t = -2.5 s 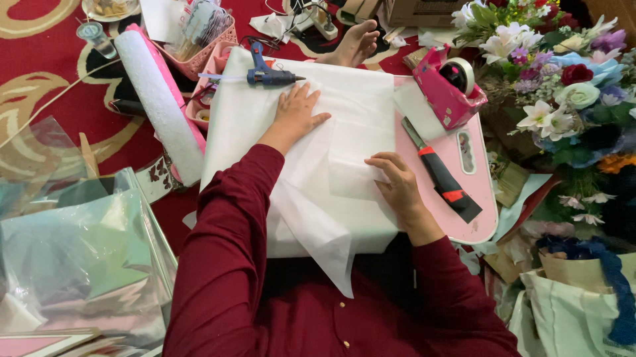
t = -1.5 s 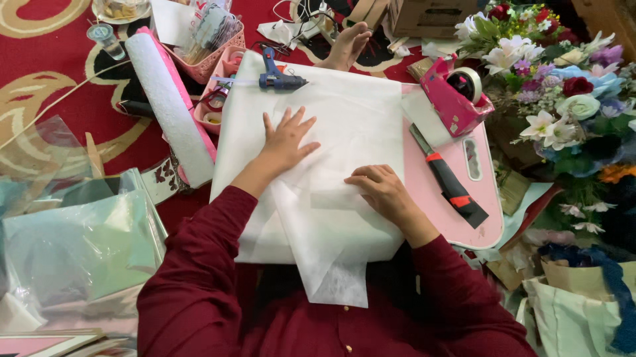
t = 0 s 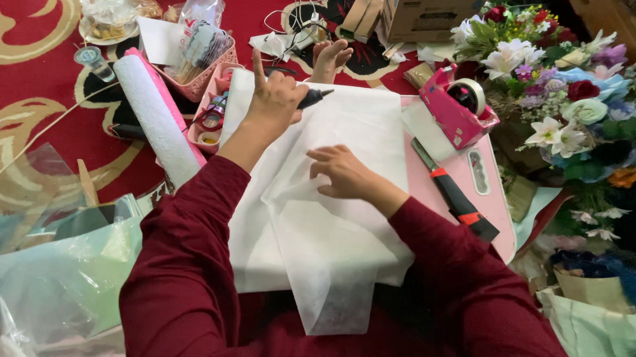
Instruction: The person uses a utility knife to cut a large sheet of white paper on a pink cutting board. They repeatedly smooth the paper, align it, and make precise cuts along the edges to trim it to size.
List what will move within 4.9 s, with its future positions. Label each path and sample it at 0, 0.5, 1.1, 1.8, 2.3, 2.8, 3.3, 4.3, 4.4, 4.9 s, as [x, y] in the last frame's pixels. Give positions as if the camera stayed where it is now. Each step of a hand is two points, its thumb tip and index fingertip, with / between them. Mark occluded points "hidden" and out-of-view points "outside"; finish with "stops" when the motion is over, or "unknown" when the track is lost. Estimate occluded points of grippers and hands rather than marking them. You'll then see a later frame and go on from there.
blue hot glue gun: [301, 96] [292, 108] [278, 105] [284, 113] stops
large translucent white paper sheet: [328, 213] [323, 218] [326, 216] [329, 223] [335, 227] [324, 219] [330, 223] [320, 214] stops
left hand: [302, 118]/[298, 101] [286, 124]/[294, 108] [307, 141]/[314, 126] [342, 244]/[330, 208] [359, 249]/[344, 204] [331, 223]/[321, 209] [318, 203]/[313, 192] [345, 243]/[337, 248] [342, 238]/[336, 234] [339, 226]/[323, 206]
right hand: [322, 194]/[314, 184] [304, 177]/[297, 171] [352, 203]/[342, 194] [373, 234]/[363, 218] [402, 230]/[386, 215] [363, 186]/[353, 188] [375, 190]/[362, 186] [350, 190]/[337, 170] [354, 208]/[350, 192] [362, 233]/[359, 217]

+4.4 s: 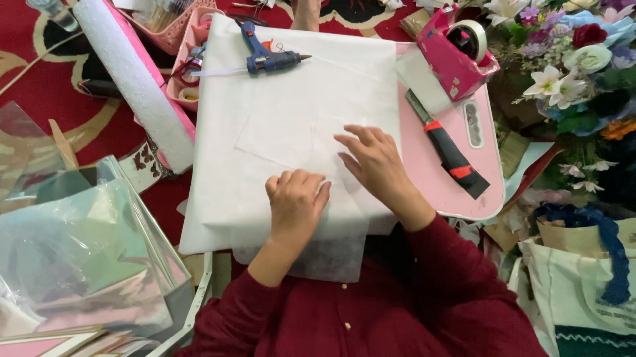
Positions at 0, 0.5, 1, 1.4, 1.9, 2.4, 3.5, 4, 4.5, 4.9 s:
left hand: [331, 192]/[324, 189] [328, 181]/[312, 161] [327, 177]/[316, 161] [326, 176]/[315, 160] [322, 175]/[314, 160] [319, 174]/[315, 160] [315, 173]/[314, 161] [316, 175]/[314, 162] [317, 158]/[318, 141] [343, 163]/[335, 137]
right hand: [343, 162]/[339, 145] [351, 188]/[349, 172] [348, 188]/[346, 171] [351, 183]/[351, 166] [352, 181]/[351, 166] [352, 182]/[352, 161] [354, 178]/[352, 160] stops

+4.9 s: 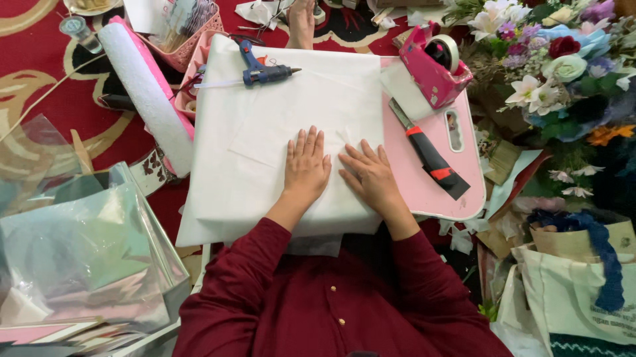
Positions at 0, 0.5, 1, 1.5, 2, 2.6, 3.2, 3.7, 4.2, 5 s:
black and red utility knife: [422, 147] [418, 146] [415, 178] [389, 216] [362, 215] [356, 206] stops
large translucent white paper sheet: [298, 161] [294, 156] [293, 154] stops
right hand: [341, 178]/[340, 161] [411, 160]/[426, 141] [411, 206]/[413, 177] [391, 241]/[390, 214] [355, 237]/[361, 206] [347, 232]/[350, 206] [347, 230]/[348, 204] stops

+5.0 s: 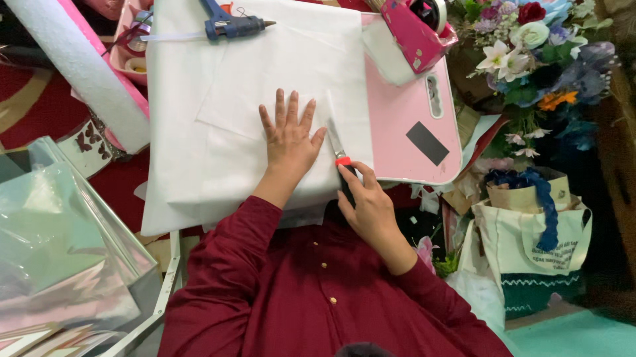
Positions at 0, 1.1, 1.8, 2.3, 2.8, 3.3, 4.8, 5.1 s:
black and red utility knife: [346, 174] [350, 159] [358, 165] [348, 145] [353, 144] [356, 145] [362, 125] [372, 115]
right hand: [342, 200]/[340, 173] [349, 188]/[343, 160] [355, 196]/[351, 169] [348, 175]/[342, 151] [351, 174]/[346, 151] [358, 175]/[350, 150] [362, 157]/[356, 130] [372, 141]/[367, 117]

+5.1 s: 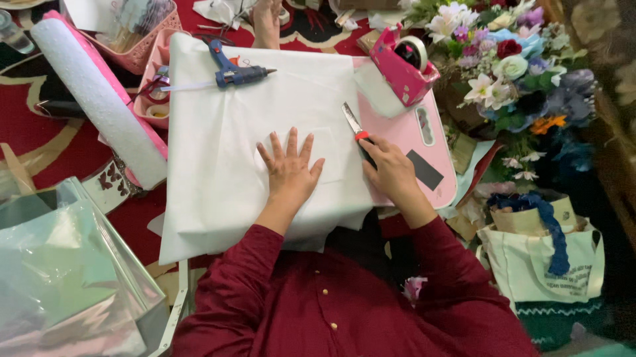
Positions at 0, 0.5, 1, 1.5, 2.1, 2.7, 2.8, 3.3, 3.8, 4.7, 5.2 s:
black and red utility knife: [366, 146] [375, 157] stops
pink tape dispenser: [403, 66] [403, 66] [403, 66] [403, 66] [403, 66] [403, 66] [403, 66] [402, 66] [409, 69] [410, 54] [407, 64]
large translucent white paper sheet: [272, 161] [271, 161] [268, 170] [261, 172] [288, 167] stops
small translucent white paper piece: [316, 157] [313, 157] [309, 154] [310, 152] [309, 156] [353, 137] [360, 135] [362, 107] [374, 58] [391, 90] [387, 88]
left hand: [325, 165]/[311, 143] [317, 163]/[309, 141] [318, 163]/[304, 139] [314, 160]/[296, 129] [251, 141]/[249, 138] [346, 140]/[332, 114] [355, 137]/[348, 120] [345, 100]/[345, 89] [362, 58]/[355, 55] [389, 82]/[381, 80] [383, 82]/[381, 80]
right hand: [367, 169]/[361, 147] [314, 157]/[334, 144] [315, 152]/[326, 125] [321, 147]/[336, 114] [330, 157]/[334, 134] [371, 138]/[383, 113] [379, 134]/[391, 110] [417, 82]/[438, 60] [412, 84]/[458, 42] [429, 68]/[474, 35] [424, 73]/[465, 37]

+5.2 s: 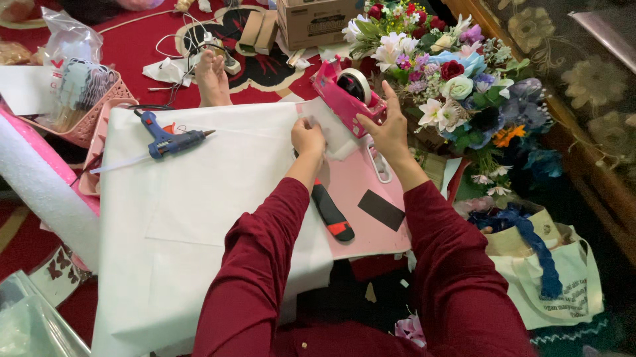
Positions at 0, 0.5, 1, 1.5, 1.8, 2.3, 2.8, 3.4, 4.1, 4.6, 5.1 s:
black and red utility knife: [326, 203] [326, 203] [326, 203] [316, 195] [315, 196] [313, 196] [324, 188] [317, 191] stops
large translucent white paper sheet: [214, 226] [214, 226] [214, 226] [214, 226] [224, 228] [221, 229] [216, 235] [229, 229] [227, 240] [236, 225] [236, 215]
left hand: [320, 125]/[318, 122] [334, 126]/[323, 116] [313, 131]/[298, 109] [249, 241]/[242, 218] [247, 258]/[228, 229] [246, 259]/[229, 234] [243, 257]/[227, 233] [239, 256]/[244, 245] [284, 285]/[286, 266] [241, 250]/[236, 222] [227, 228]/[216, 207]
right hand: [354, 113]/[389, 71] [343, 121]/[372, 79] [331, 141]/[381, 85] [315, 222]/[321, 192] [318, 223]/[317, 202] [317, 223]/[315, 203] [325, 212]/[327, 190] [268, 262]/[258, 234] [326, 251]/[312, 242] [285, 201]/[279, 167] [266, 254]/[267, 231]

